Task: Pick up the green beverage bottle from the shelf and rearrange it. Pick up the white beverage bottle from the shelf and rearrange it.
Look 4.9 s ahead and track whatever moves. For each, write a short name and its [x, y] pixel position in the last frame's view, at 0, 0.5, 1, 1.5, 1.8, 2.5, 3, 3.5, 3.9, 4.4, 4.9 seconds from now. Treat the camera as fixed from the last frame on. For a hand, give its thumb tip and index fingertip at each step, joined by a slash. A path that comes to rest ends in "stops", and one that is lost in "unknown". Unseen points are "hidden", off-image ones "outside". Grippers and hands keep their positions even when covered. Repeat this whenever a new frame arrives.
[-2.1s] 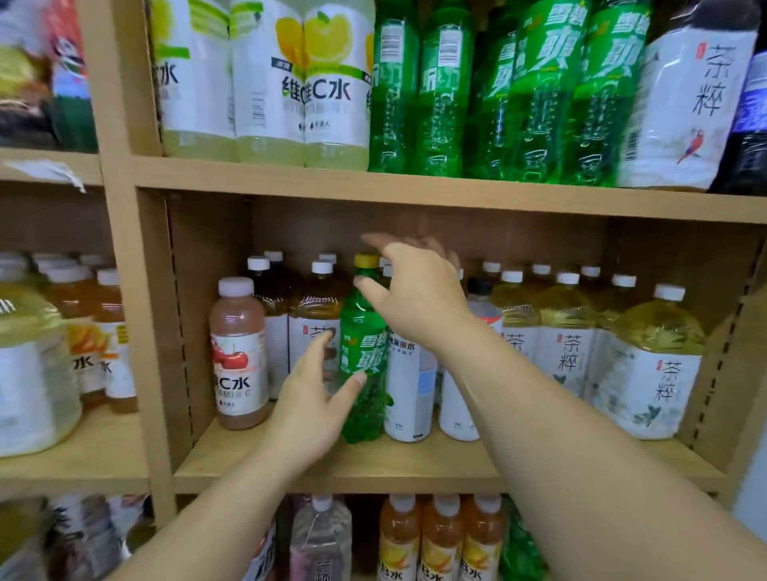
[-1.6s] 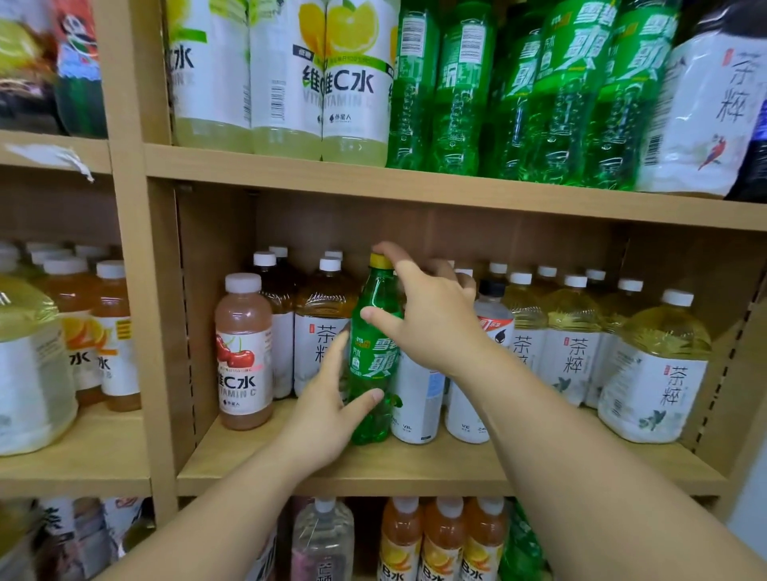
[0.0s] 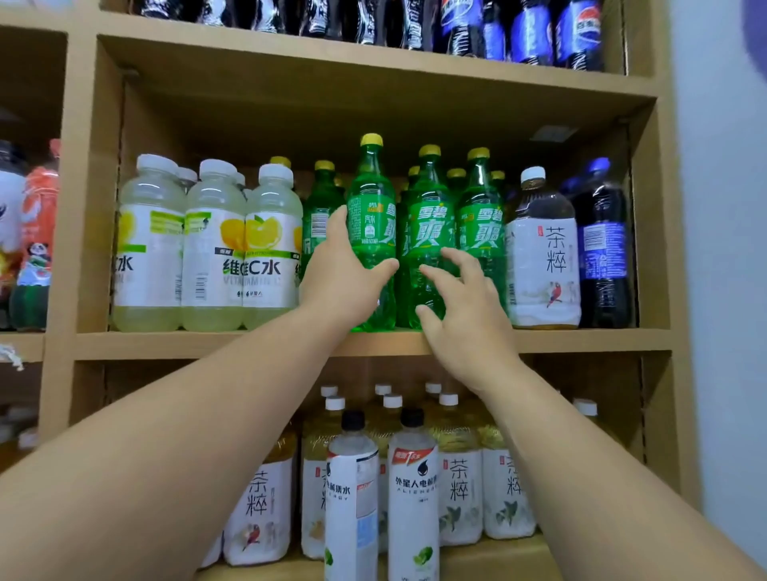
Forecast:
green Sprite bottle: [372, 237] [385, 240] [387, 241] [387, 305] stops
white bottle with black cap: [412, 501] [412, 501] [412, 501] [412, 501] [413, 498] [422, 517] outside outside hidden outside outside
left hand: [394, 257]/[340, 202] [393, 269]/[356, 210] [400, 273]/[361, 214] [353, 430]/[345, 386] [351, 523]/[325, 476] [341, 562]/[319, 510] outside outside unknown
right hand: [419, 302]/[422, 263] [426, 302]/[425, 258] [427, 303]/[429, 263] [431, 411]/[436, 381] [404, 505]/[432, 455] outside/[422, 540] outside outside unknown

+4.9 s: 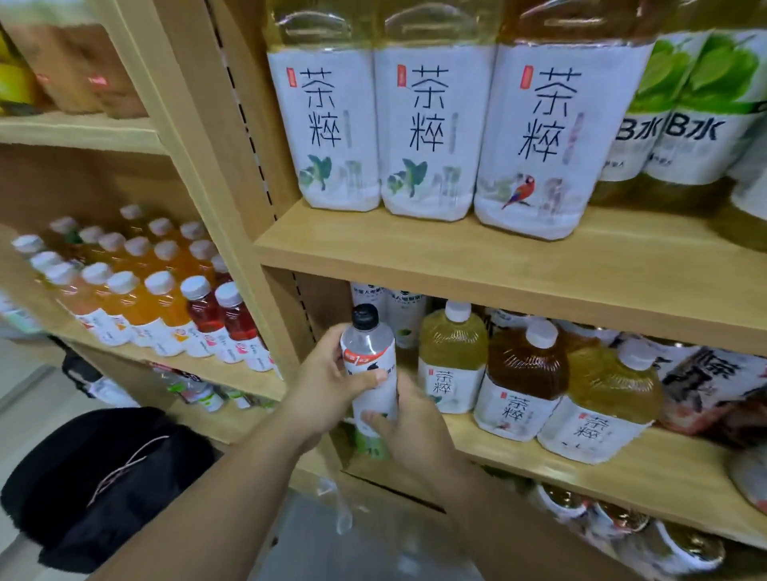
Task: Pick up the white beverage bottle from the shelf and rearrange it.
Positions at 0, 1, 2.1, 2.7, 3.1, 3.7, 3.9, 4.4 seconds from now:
white bottle with black cap: [370, 371] [361, 313] [357, 319] stops
left hand: [382, 376]/[370, 338] [364, 357]/[354, 335] outside unknown
right hand: [363, 409]/[381, 376] [355, 351]/[375, 348] outside unknown

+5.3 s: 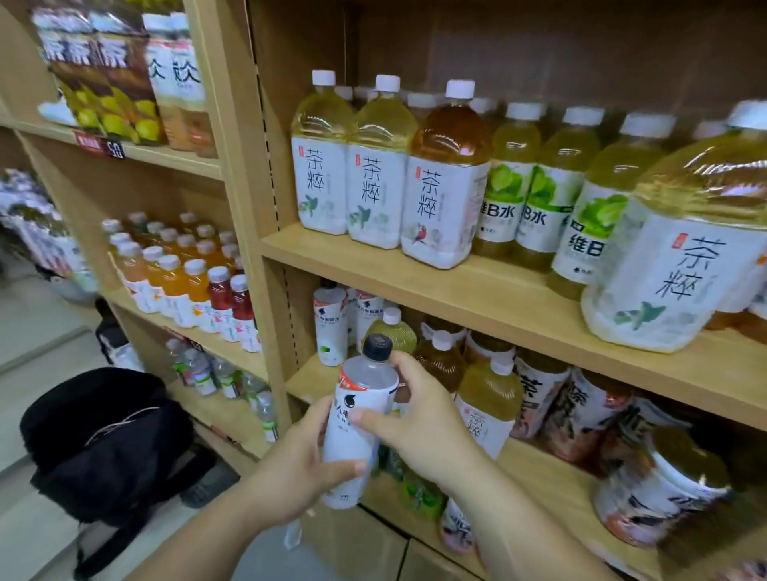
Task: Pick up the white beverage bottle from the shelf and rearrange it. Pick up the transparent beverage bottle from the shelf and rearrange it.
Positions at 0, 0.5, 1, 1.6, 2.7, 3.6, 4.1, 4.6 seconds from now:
white bottle with black cap: [357, 422] [318, 377] [340, 349] [351, 344] [364, 330] [361, 337] [361, 337] hidden
clear yellow tea bottle with leaf label: [391, 339] [391, 339] [377, 357] [363, 368] [386, 406] [378, 401] outside outside
left hand: [366, 462]/[360, 395] [324, 408]/[316, 364] [344, 382]/[343, 348] [350, 376]/[346, 350] [369, 362]/[348, 359] [374, 442]/[391, 385] outside/[569, 531] outside
right hand: [350, 415]/[367, 360] [367, 342]/[381, 317] [383, 334]/[395, 316] [365, 356]/[382, 347] [397, 385]/[413, 380] [397, 372]/[411, 372] [609, 549]/[629, 560] unknown

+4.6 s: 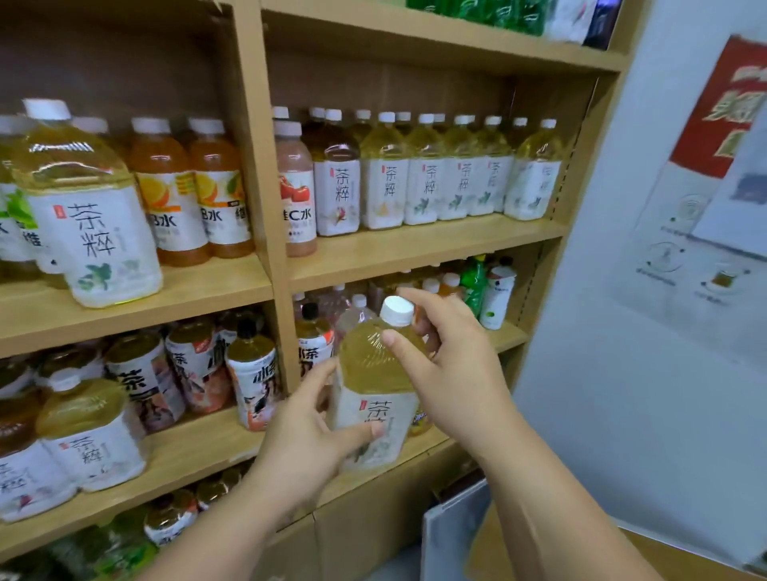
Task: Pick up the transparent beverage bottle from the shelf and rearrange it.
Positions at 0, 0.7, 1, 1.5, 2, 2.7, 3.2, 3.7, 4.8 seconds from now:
clear yellow tea bottle with leaf label: [376, 386] [450, 191] [468, 180] [471, 186] [482, 180] [499, 174] stops
clear yellow tea bottle with flower label: [465, 397] [465, 397] [465, 397] [465, 397] [465, 397] [465, 397] [465, 397] [465, 397] [478, 410]
left hand: [384, 431]/[360, 362] [457, 218]/[436, 180] [482, 199]/[459, 173] [486, 202]/[468, 183] [488, 204]/[467, 192] [507, 201]/[480, 192] [517, 263]/[516, 254] [480, 403]/[472, 389] [480, 416]/[467, 392]
right hand: [388, 332]/[398, 291] [474, 215]/[473, 191] [493, 201]/[489, 180] [498, 203]/[496, 184] [504, 212]/[506, 198] [516, 211]/[521, 208] [542, 278]/[544, 272] [502, 397]/[497, 391] [492, 410]/[492, 395]

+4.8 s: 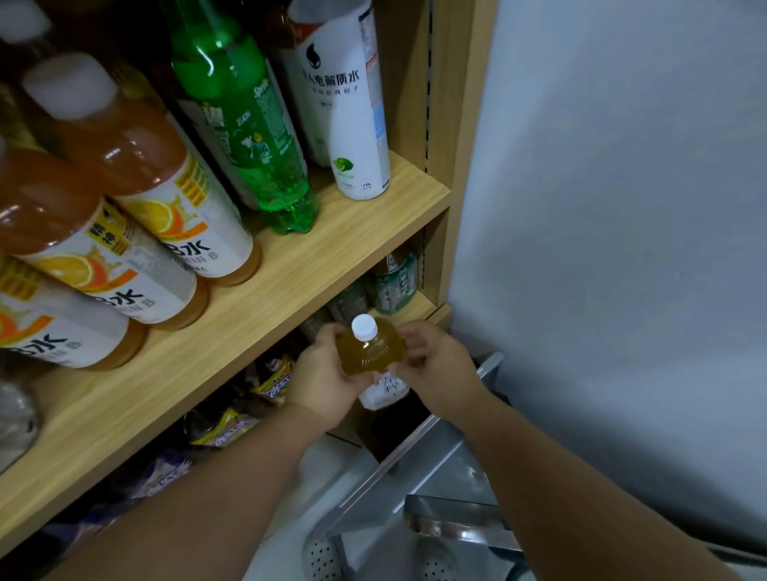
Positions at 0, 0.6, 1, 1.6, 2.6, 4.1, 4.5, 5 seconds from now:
clear yellow tea bottle with flower label: [374, 362] [414, 292] outside hidden outside outside outside outside
left hand: [376, 378]/[349, 333] [434, 313]/[372, 222] unknown
right hand: [393, 368]/[393, 334] [445, 292]/[490, 212] unknown

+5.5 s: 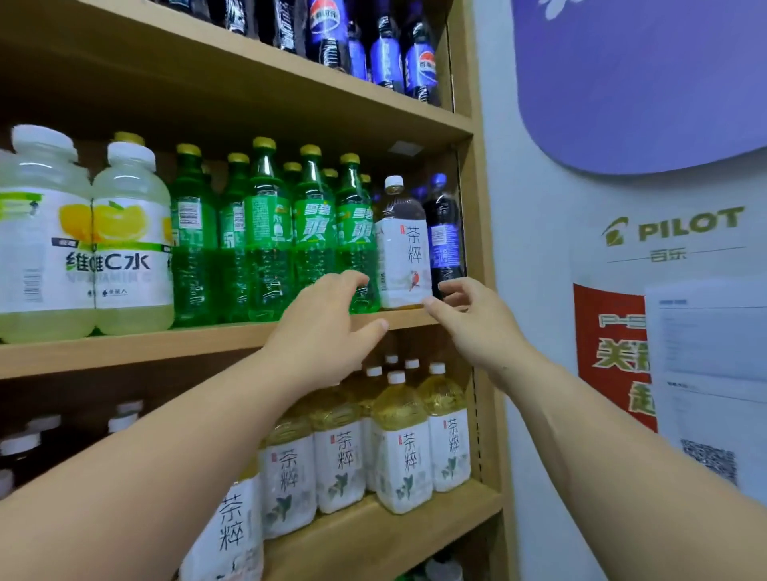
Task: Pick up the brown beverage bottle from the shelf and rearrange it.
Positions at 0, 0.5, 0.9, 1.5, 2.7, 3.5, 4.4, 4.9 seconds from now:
brown tea bottle with parrot label: [400, 244] [389, 248] [399, 242] [423, 235] outside [118, 568] [114, 533] [102, 540]
left hand: [386, 316]/[368, 268] [407, 284]/[390, 251] [411, 276]/[411, 237] [428, 280]/[405, 224] outside outside/[39, 546] outside outside
right hand: [425, 294]/[436, 285] [419, 273]/[418, 262] [420, 257]/[419, 257] [451, 273]/[453, 247] outside outside/[164, 536] outside [85, 580]/[109, 578]

